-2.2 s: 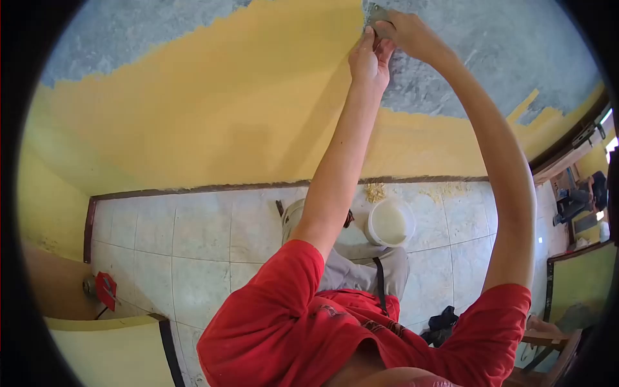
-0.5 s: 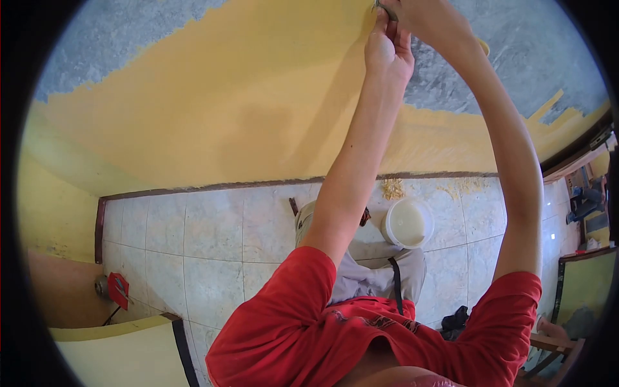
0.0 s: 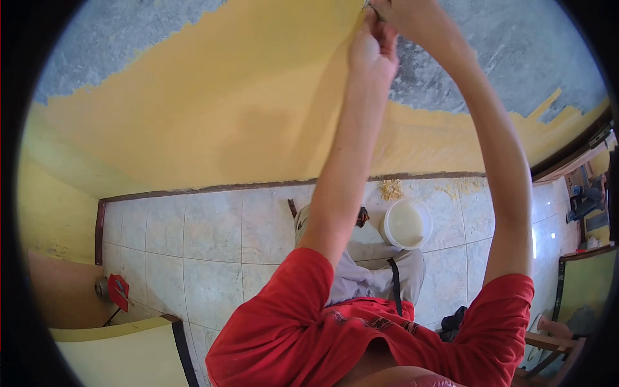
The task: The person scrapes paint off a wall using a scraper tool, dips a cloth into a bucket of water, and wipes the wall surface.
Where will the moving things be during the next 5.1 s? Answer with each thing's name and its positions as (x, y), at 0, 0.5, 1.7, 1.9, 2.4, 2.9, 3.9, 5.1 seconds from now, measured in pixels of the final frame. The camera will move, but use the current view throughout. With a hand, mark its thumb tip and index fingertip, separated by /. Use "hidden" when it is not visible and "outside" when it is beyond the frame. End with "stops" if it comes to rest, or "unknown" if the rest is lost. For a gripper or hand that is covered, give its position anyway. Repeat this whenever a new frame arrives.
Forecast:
metal paint scraper with yellow handle: (379, 8) (376, 11) (386, 2) (422, 9) (417, 13) (392, 98) (401, 134) (416, 192)
left hand: (358, 9)/(366, 10) (358, 4)/(365, 5) (371, 7)/(382, 4) (369, 7)/(379, 4) (362, 6)/(367, 3) (361, 98)/(370, 97) (331, 202)/(331, 199) (358, 177)/(365, 179)
right hand: (374, 4)/(396, 12) outside/(387, 10) outside/(397, 5) outside/(392, 0) outside (381, 90)/(383, 96) (395, 130)/(384, 128) (413, 203)/(411, 205)

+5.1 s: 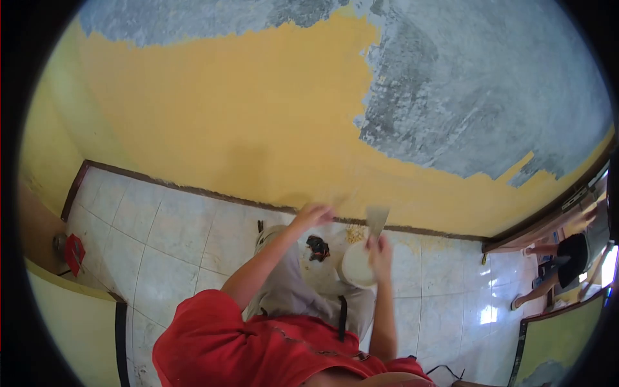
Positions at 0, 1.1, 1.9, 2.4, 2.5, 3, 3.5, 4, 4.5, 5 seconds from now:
metal paint scraper with yellow handle: (376, 228) (389, 75) (385, 81) (378, 76) (379, 76) (369, 78) (368, 74) (365, 81) (352, 169) (341, 185)
left hand: (327, 205)/(332, 210) (378, 84)/(385, 87) (372, 81)/(378, 84) (366, 77)/(374, 78) (366, 78)/(374, 81) (355, 78)/(361, 78) (356, 75)/(362, 75) (354, 59)/(350, 63) (337, 144)/(325, 151) (286, 219)/(285, 219)
right hand: (371, 238)/(369, 240) (382, 76)/(400, 83) (379, 71)/(387, 79) (375, 69)/(387, 78) (376, 71)/(387, 80) (367, 69)/(373, 79) (370, 76)/(377, 82) (364, 63)/(360, 83) (349, 163)/(344, 165) (336, 200)/(349, 179)

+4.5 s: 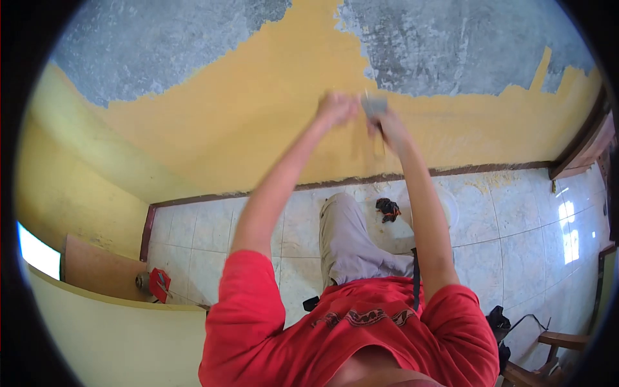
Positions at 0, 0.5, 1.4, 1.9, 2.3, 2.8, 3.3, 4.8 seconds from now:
metal paint scraper with yellow handle: (376, 116) (375, 135) (389, 214) (360, 6) (357, 13) (352, 3) (355, 5) (343, 21)
left hand: (357, 100)/(349, 110) (343, 186)/(343, 186) (343, 183)/(343, 184) (353, 39)/(374, 38) (355, 13)/(363, 8) (352, 16)/(359, 11) (347, 15)/(356, 12) (327, 15)/(332, 18)
right hand: (371, 111)/(368, 115) (376, 151)/(380, 127) (384, 222)/(385, 218) (360, 4)/outside (360, 6)/(371, 7) (358, 9)/(367, 12) (351, 5)/(364, 2) (337, 7)/(347, 13)

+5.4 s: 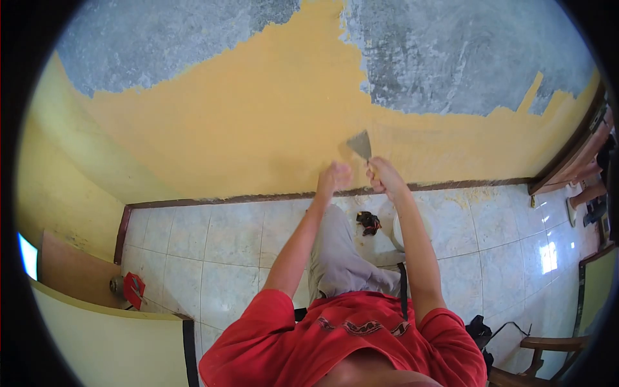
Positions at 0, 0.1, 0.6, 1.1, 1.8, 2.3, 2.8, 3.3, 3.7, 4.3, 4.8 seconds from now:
metal paint scraper with yellow handle: (366, 155) (359, 116) (363, 132) (370, 32) (357, 26) (351, 32) (346, 30) (386, 221) (436, 264) (445, 279) (422, 142)
left hand: (341, 164)/(347, 165) (344, 190)/(348, 191) (347, 198)/(348, 196) (350, 174)/(353, 173) (352, 36)/(359, 37) (349, 38)/(355, 35) (342, 39)/(347, 37) (303, 204)/(303, 203) (280, 314)/(283, 315) (288, 298)/(290, 298) (340, 156)/(345, 156)
right hand: (369, 150)/(366, 158) (366, 124)/(364, 131) (367, 130)/(362, 132) (364, 29)/(373, 38) (357, 28)/(367, 31) (356, 28)/(362, 29) (345, 25)/(351, 30) (385, 216)/(382, 216) (437, 255)/(433, 257) (451, 271)/(444, 271) (421, 137)/(421, 134)

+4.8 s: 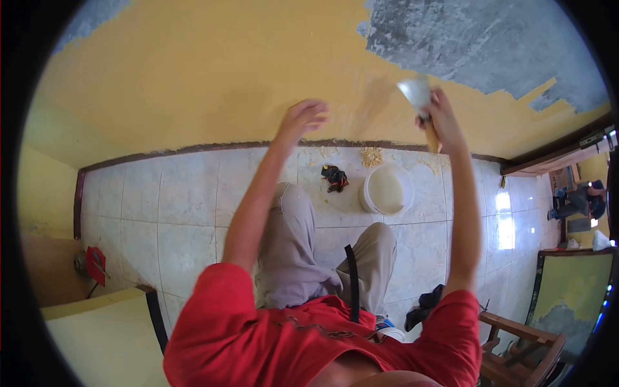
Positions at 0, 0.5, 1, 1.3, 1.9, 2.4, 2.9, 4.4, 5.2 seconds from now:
metal paint scraper with yellow handle: (423, 108) (393, 29) (385, 22) (382, 25) (378, 28) (370, 50) (362, 114) (354, 180) (356, 216)
left hand: (318, 107)/(322, 107) (372, 38)/(382, 42) (365, 26)/(374, 30) (362, 26)/(367, 30) (358, 23)/(361, 28) (352, 32)/(349, 39) (308, 170)/(307, 165) (302, 166)/(306, 163) (309, 179)/(311, 172)
right hand: (424, 103)/(423, 98) (392, 28)/(399, 33) (387, 22)/(397, 29) (383, 22)/(389, 32) (376, 20)/(382, 35) (371, 35)/(368, 53) (361, 127)/(361, 128) (356, 187)/(354, 181) (351, 222)/(353, 217)

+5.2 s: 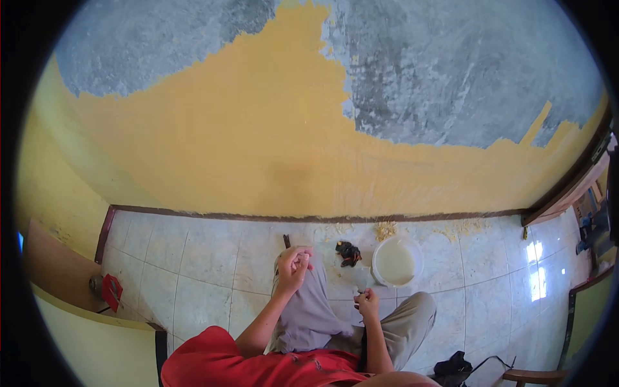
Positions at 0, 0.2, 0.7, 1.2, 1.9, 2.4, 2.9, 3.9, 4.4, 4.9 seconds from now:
metal paint scraper with yellow handle: (363, 288) (364, 290) (370, 319) (510, 305) (403, 92) (358, 74) (355, 73) (348, 73) stops
left hand: (307, 253)/(310, 247) (313, 256)/(315, 249) (299, 261)/(299, 255) (181, 325)/(194, 325) (288, 171)/(309, 174) (353, 88)/(367, 83) (355, 91)/(363, 84) (349, 95)/(352, 90) (346, 93)/(352, 89) (343, 98)/(349, 93)
right hand: (357, 294)/(360, 290) (358, 297)/(360, 295) (366, 323)/(371, 320) (505, 302)/(502, 306) (399, 89)/(405, 98) (358, 75)/(372, 81) (355, 75)/(370, 79) (346, 74)/(361, 82) (340, 74)/(358, 82) (339, 76)/(356, 82)

